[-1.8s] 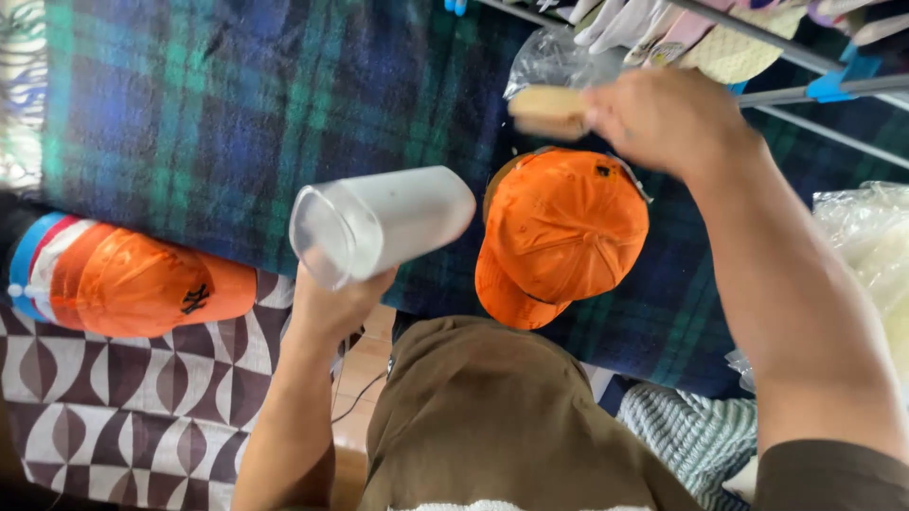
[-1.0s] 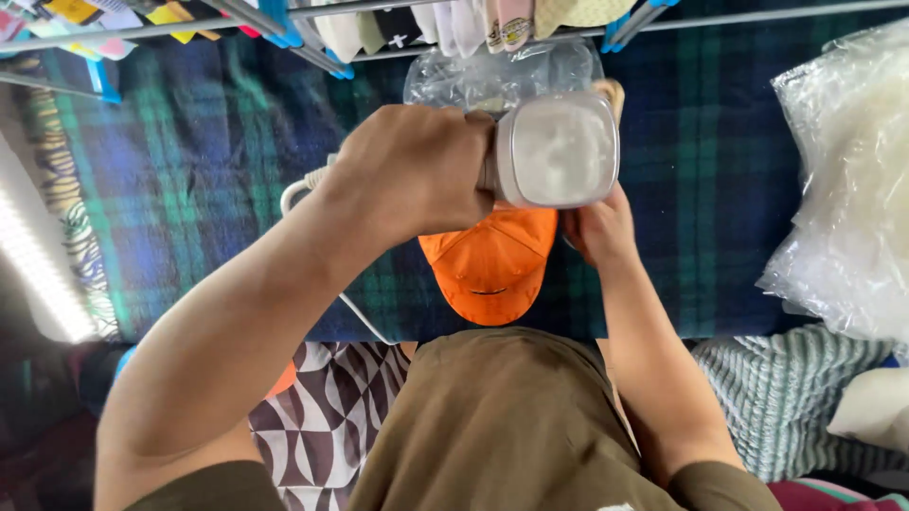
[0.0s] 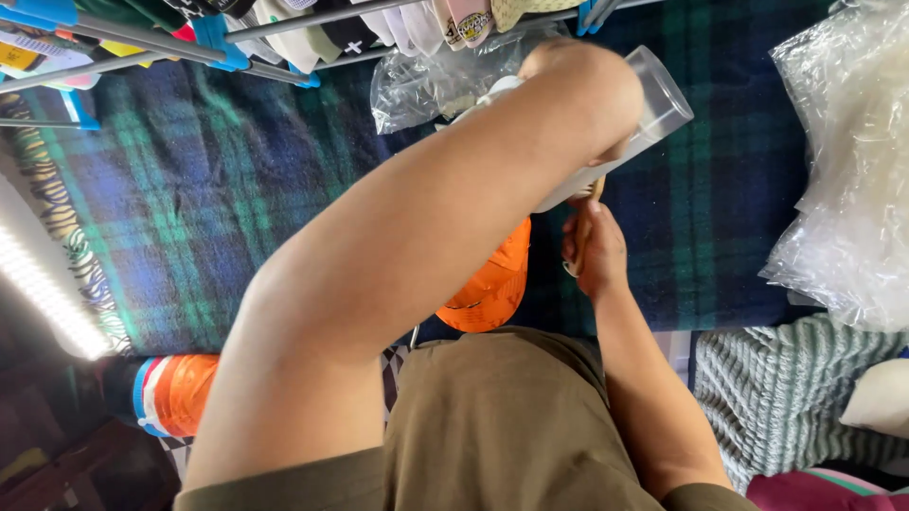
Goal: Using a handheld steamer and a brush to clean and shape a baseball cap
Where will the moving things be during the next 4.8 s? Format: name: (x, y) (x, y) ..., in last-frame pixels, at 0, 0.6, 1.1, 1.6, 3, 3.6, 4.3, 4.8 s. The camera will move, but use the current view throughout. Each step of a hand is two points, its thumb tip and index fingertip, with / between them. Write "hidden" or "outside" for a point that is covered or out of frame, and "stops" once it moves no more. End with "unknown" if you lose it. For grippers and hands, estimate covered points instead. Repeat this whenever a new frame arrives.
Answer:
white handheld steamer: (632, 131) (509, 87) (517, 156) (523, 186) (450, 145) (357, 265) (662, 226) (602, 189)
wooden brush: (589, 199) (505, 212) (596, 208) (574, 235) (601, 228) (574, 203) (617, 246) (642, 272)
left hand: (591, 160)/(586, 114) (510, 149)/(421, 91) (455, 215)/(425, 174) (458, 233)/(429, 204) (427, 229)/(388, 211) (359, 312)/(325, 320) (572, 269)/(574, 244) (627, 289)/(606, 228)
right hand: (594, 202)/(570, 203) (543, 245)/(537, 216) (599, 203)/(582, 223) (586, 244)/(573, 233) (609, 271)/(598, 253) (584, 248)/(570, 237) (626, 274)/(606, 276) (646, 281)/(627, 273)

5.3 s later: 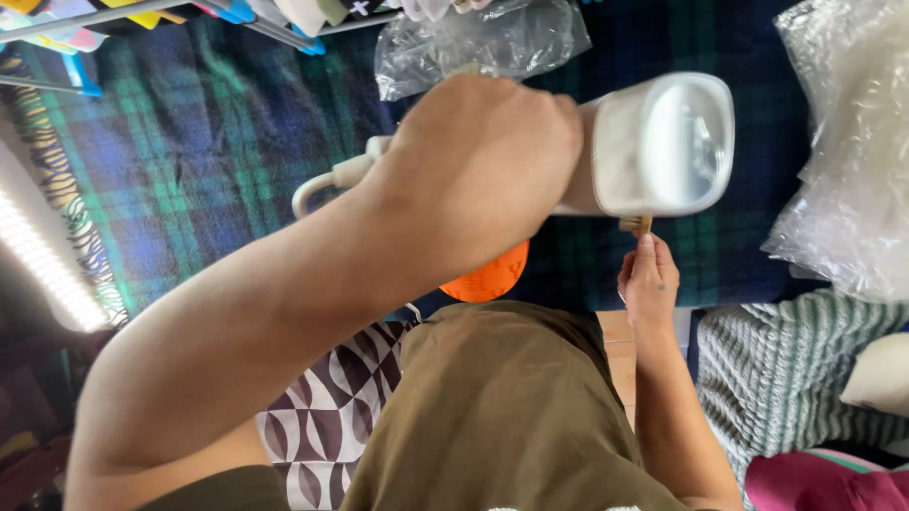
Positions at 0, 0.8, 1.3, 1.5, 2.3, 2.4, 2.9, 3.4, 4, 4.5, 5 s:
white handheld steamer: (639, 150) (602, 188) (603, 174) (600, 145) (572, 138) (594, 144) (608, 147) (642, 24) (394, 259) (388, 312) (400, 312)
wooden brush: (638, 226) (626, 144) (629, 208) (631, 232) hidden hidden hidden (541, 239) (537, 124) (490, 126) (492, 124)
left hand: (514, 147)/(525, 159) (513, 173)/(523, 181) (611, 220)/(613, 205) (619, 166)/(634, 166) (472, 145)/(477, 151) (493, 155)/(506, 159) (613, 195)/(613, 184) (567, 86)/(551, 62) (390, 290)/(358, 272) (417, 302)/(380, 279) (426, 305)/(387, 278)
right hand: (648, 236)/(629, 233) (633, 248)/(622, 258) (645, 240)/(627, 247) (651, 242)/(629, 247) (606, 204)/(605, 238) (617, 211)/(607, 238) (657, 220)/(640, 233) (566, 271)/(560, 258) (569, 158)/(557, 162) (511, 151)/(534, 145) (513, 152)/(537, 143)

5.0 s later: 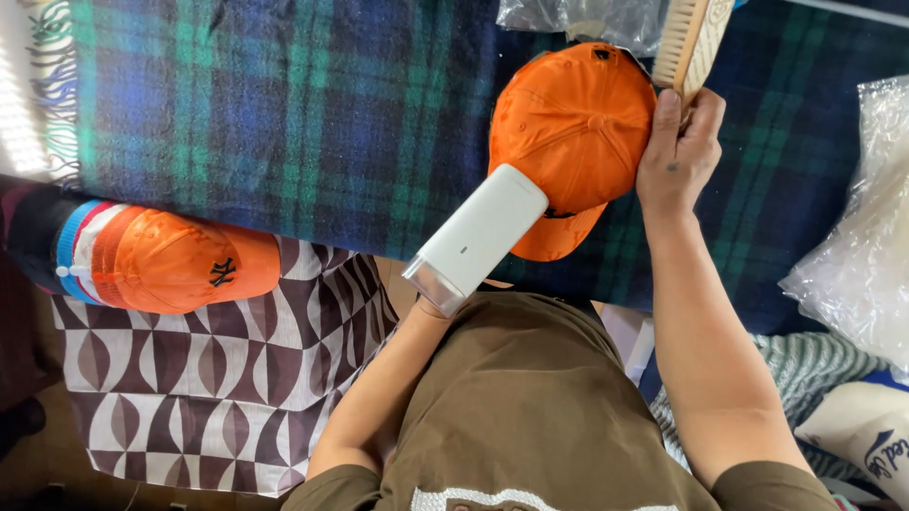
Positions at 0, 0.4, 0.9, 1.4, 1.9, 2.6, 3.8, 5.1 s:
white handheld steamer: (477, 237) (558, 194) (478, 235) (536, 216) (605, 271) (745, 221) (627, 219) (494, 252)
wooden brush: (692, 53) (687, 51) (688, 54) (688, 51) (671, 158) (665, 175) stops
left hand: (506, 238)/(478, 195) (510, 234)/(493, 218) (492, 253)/(471, 210) (505, 255)/(491, 223) (548, 301)/(547, 277) (663, 281)/(681, 238) (488, 192)/(495, 183) (433, 190)/(492, 193)
right hand: (671, 99)/(679, 104) (668, 96)/(675, 99) (668, 99)/(677, 99) (669, 97)/(675, 99) (662, 188)/(659, 193) (679, 249)/(653, 245) (624, 269)/(639, 258) (526, 301)/(543, 279)

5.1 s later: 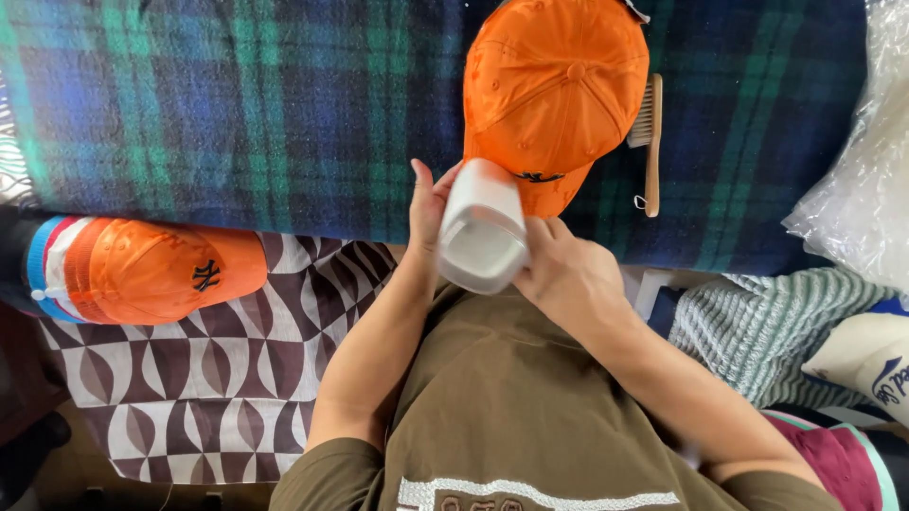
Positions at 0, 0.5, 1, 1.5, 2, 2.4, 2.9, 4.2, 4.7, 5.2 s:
white handheld steamer: (481, 224) (593, 253) (623, 232) (526, 238) (426, 190) (642, 237) (576, 252) (657, 218) (764, 75) (753, 68)
left hand: (410, 165)/(473, 161) (464, 166)/(476, 156) (467, 165)/(477, 156) (429, 159)/(476, 160) (436, 165)/(477, 164) (462, 171)/(473, 165) (465, 167)/(476, 164) (470, 161)/(468, 140) stops
right hand: (520, 273)/(535, 248) (622, 274)/(623, 256) (603, 270)/(617, 238) (555, 282)/(566, 258) (454, 227)/(492, 204) (627, 274)/(638, 246) (592, 294)/(610, 264) (598, 249)/(617, 232) (721, 123)/(723, 140) (726, 112)/(703, 132)

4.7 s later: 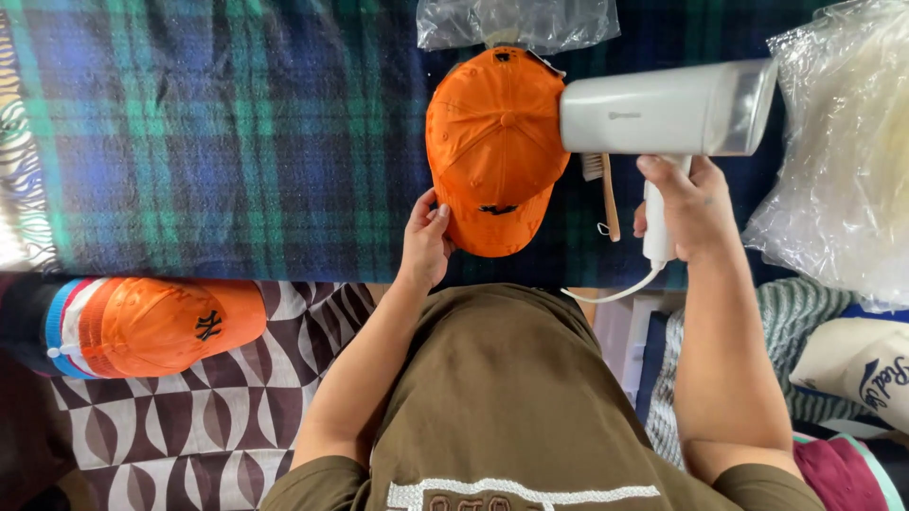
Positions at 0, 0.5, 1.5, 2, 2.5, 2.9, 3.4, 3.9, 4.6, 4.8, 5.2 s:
white handheld steamer: (665, 111) (663, 106) (651, 200) (440, 132) (343, 163) (342, 138) (352, 104) (583, 14) (360, 42) (325, 69) (503, 4)
wooden brush: (601, 173) (601, 173) (601, 173) (601, 173) (611, 152) (587, 132) (518, 33) outside (492, 28) (582, 18) (619, 153)
left hand: (443, 205)/(440, 188) (442, 205)/(439, 189) (437, 211)/(425, 199) (488, 238)/(462, 196) (404, 206)/(393, 216) (411, 194)/(385, 158) (351, 166)/(326, 63) (492, 57)/(485, 36) (357, 79)/(340, 97) (325, 111)/(314, 127) (444, 70)/(418, 51)
right hand: (636, 151)/(646, 166) (647, 143)/(634, 161) (630, 227)/(630, 238) (452, 264)/(465, 239) (619, 198)/(627, 190) (598, 169)/(600, 151) (571, 55)/(557, 19) (591, 62)/(590, 48) (540, 22)/(532, 27) (612, 46)/(610, 64) (623, 171)/(626, 182)

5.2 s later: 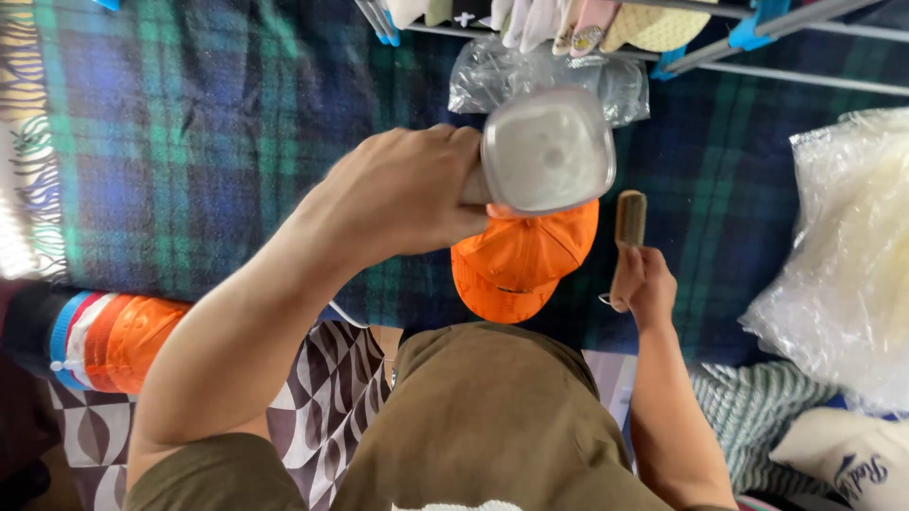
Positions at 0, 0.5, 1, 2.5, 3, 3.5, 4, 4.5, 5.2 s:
white handheld steamer: (544, 156) (664, 167) (591, 175) (505, 150) (387, 205) (392, 201) (393, 202) (519, 81) (396, 280)
wooden brush: (629, 227) (630, 218) (631, 206) stops
left hand: (480, 212)/(456, 181) (577, 207)/(569, 178) (512, 212)/(506, 179) (494, 226)/(448, 190) (393, 249)/(392, 244) (397, 237)/(399, 226) (403, 230)/(396, 226) (482, 116)/(472, 102) (414, 306)/(415, 315)
right hand: (632, 248)/(633, 254) (602, 219)/(587, 213) (589, 216)/(594, 177) (601, 191)/(595, 170) (595, 192)/(589, 171) stops

